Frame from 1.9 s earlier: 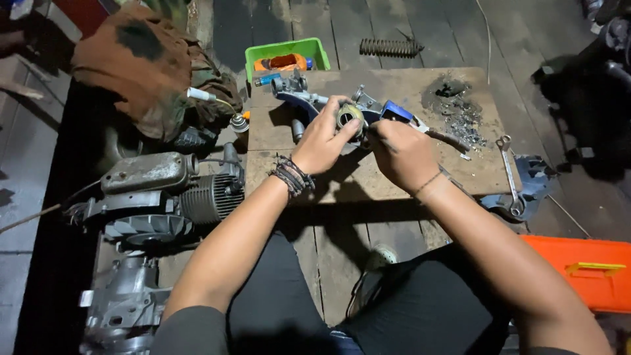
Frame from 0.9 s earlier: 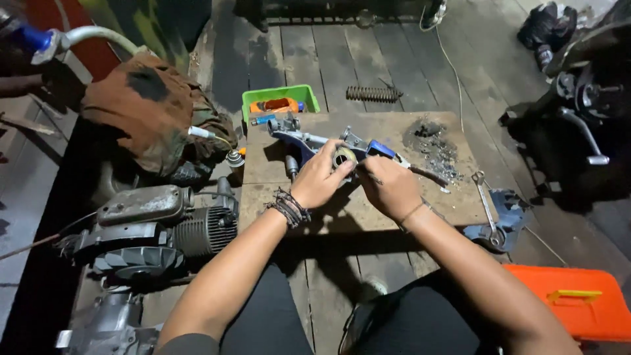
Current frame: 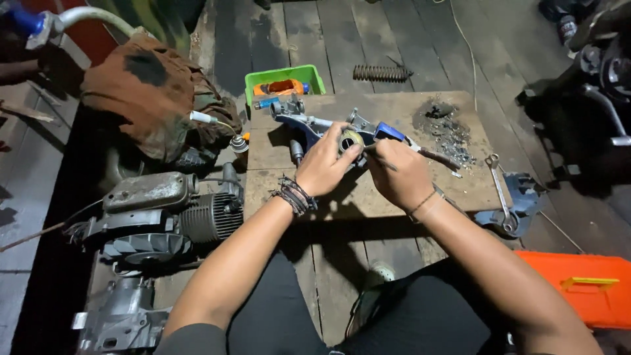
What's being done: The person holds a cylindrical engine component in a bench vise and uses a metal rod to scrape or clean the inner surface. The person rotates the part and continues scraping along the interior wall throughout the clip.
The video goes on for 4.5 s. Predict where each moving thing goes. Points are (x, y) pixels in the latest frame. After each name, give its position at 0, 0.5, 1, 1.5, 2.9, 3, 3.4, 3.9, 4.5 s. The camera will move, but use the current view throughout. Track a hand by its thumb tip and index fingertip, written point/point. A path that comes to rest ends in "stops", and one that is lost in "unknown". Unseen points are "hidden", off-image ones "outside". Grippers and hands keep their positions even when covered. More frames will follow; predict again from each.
thin metal scraping rod: (382, 161) (376, 159) (378, 164) (377, 162) (391, 157) (392, 154) (388, 155) (389, 155) (391, 142)

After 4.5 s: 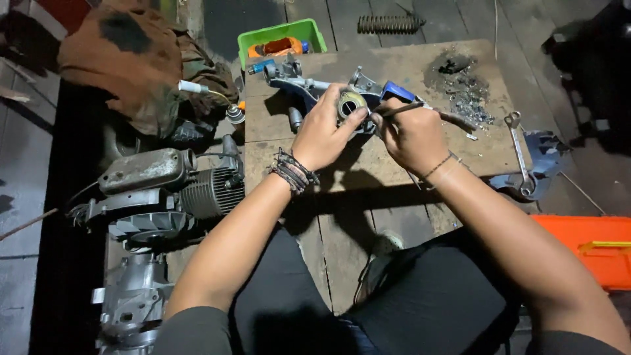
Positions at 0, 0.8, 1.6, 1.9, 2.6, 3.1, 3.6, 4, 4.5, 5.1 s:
thin metal scraping rod: (398, 109) (388, 115) (381, 122) (394, 118) (390, 106) (410, 108) (384, 135) (382, 132) (392, 127) (378, 145)
left hand: (363, 111)/(352, 92) (360, 109)/(350, 93) (363, 112)/(350, 93) (361, 112)/(350, 92) (365, 115)/(347, 94) (365, 110)/(340, 94) (370, 116)/(347, 98) (371, 116)/(348, 95) (357, 106)/(340, 90) (363, 114)/(346, 91)
right hand: (380, 117)/(381, 113) (378, 120)/(377, 115) (374, 123)/(378, 120) (382, 121)/(378, 118) (376, 120)/(376, 113) (383, 111)/(382, 105) (377, 128)/(376, 119) (374, 128)/(374, 121) (376, 122)/(372, 117) (375, 128)/(371, 128)

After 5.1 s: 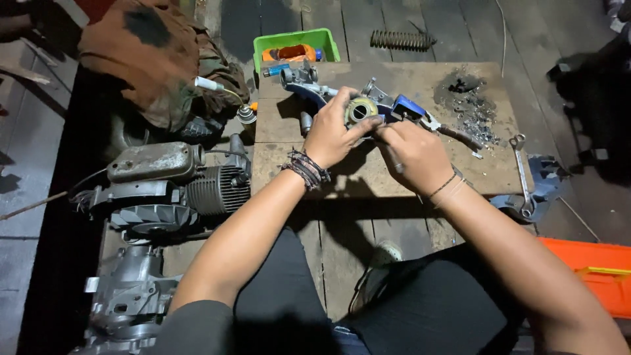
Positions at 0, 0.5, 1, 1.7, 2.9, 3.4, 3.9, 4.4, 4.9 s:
thin metal scraping rod: (390, 153) (394, 142) (393, 134) (395, 141) (391, 141) (400, 137) (398, 136) (387, 146) (382, 156)

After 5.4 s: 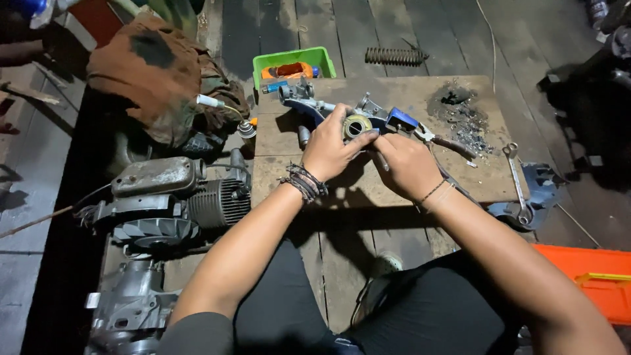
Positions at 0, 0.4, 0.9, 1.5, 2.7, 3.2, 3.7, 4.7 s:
thin metal scraping rod: (381, 159) (374, 157) (381, 155) (366, 171) (393, 142) (394, 150) (401, 149) (392, 157)
left hand: (376, 134)/(355, 118) (375, 135)/(355, 117) (372, 130)/(349, 117) (366, 126)/(350, 110) (372, 137)/(356, 117) (376, 135)/(349, 120) (370, 125)/(336, 120) (377, 131)/(346, 122)
right hand: (381, 152)/(377, 143) (377, 151)/(375, 141) (378, 148)/(379, 140) (372, 155)/(368, 152) (376, 139)/(377, 136) (379, 140)/(382, 140) stops

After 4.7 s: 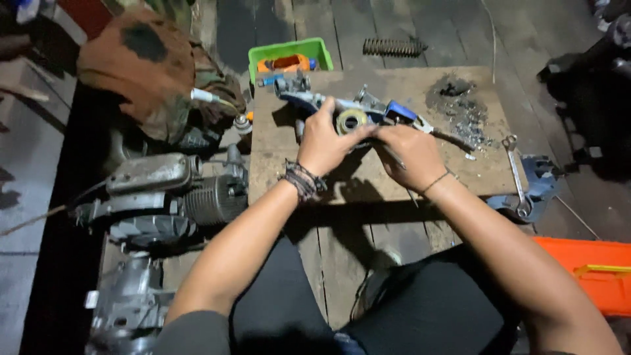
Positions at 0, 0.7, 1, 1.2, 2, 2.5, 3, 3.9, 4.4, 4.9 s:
thin metal scraping rod: (390, 154) (381, 160) (386, 159) (374, 165) (384, 162) (384, 166) (397, 162) (385, 161) (387, 170) (386, 172)
left hand: (375, 128)/(344, 118) (369, 126)/(342, 116) (371, 129)/(342, 120) (372, 128)/(343, 120) (373, 135)/(348, 119) (372, 131)/(347, 118) (361, 124)/(338, 113) (368, 132)/(343, 119) (369, 131)/(343, 119) (373, 135)/(346, 120)
right hand: (378, 142)/(374, 135) (375, 149)/(373, 143) (379, 148)/(376, 143) (376, 148)/(371, 146) (379, 143)/(374, 142) (376, 147)/(374, 146) (379, 152)/(377, 148) (378, 153)/(376, 149) (374, 151)/(370, 147) (375, 150)/(377, 151)

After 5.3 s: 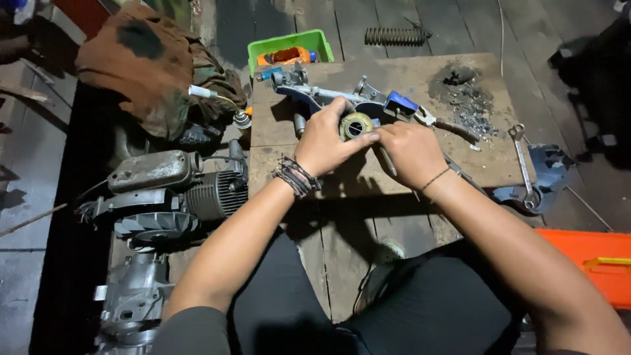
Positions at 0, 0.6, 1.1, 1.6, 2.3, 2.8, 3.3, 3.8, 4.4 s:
brass-topped cylindrical engine part: (356, 126) (352, 124) (346, 116) (347, 117) (341, 119) (342, 119) (350, 121) (355, 122) (361, 130)
thin metal scraping rod: (386, 159) (392, 159) (406, 149) (408, 149) (398, 148) (388, 152) (385, 145) (396, 141) (388, 112)
left hand: (376, 139)/(352, 117) (372, 133)/(346, 113) (368, 123)/(341, 108) (369, 123)/(341, 109) (366, 117)/(338, 118) (367, 112)/(343, 117) (368, 118)/(353, 115) (368, 116)/(355, 114) (374, 126)/(364, 121)
right hand: (375, 136)/(379, 139) (378, 141)/(381, 140) (382, 140)/(378, 135) (380, 137)/(379, 134) (376, 136)/(376, 137) (373, 137)/(376, 140) (377, 133)/(380, 132) (382, 132)/(387, 129) (384, 132)/(390, 119)

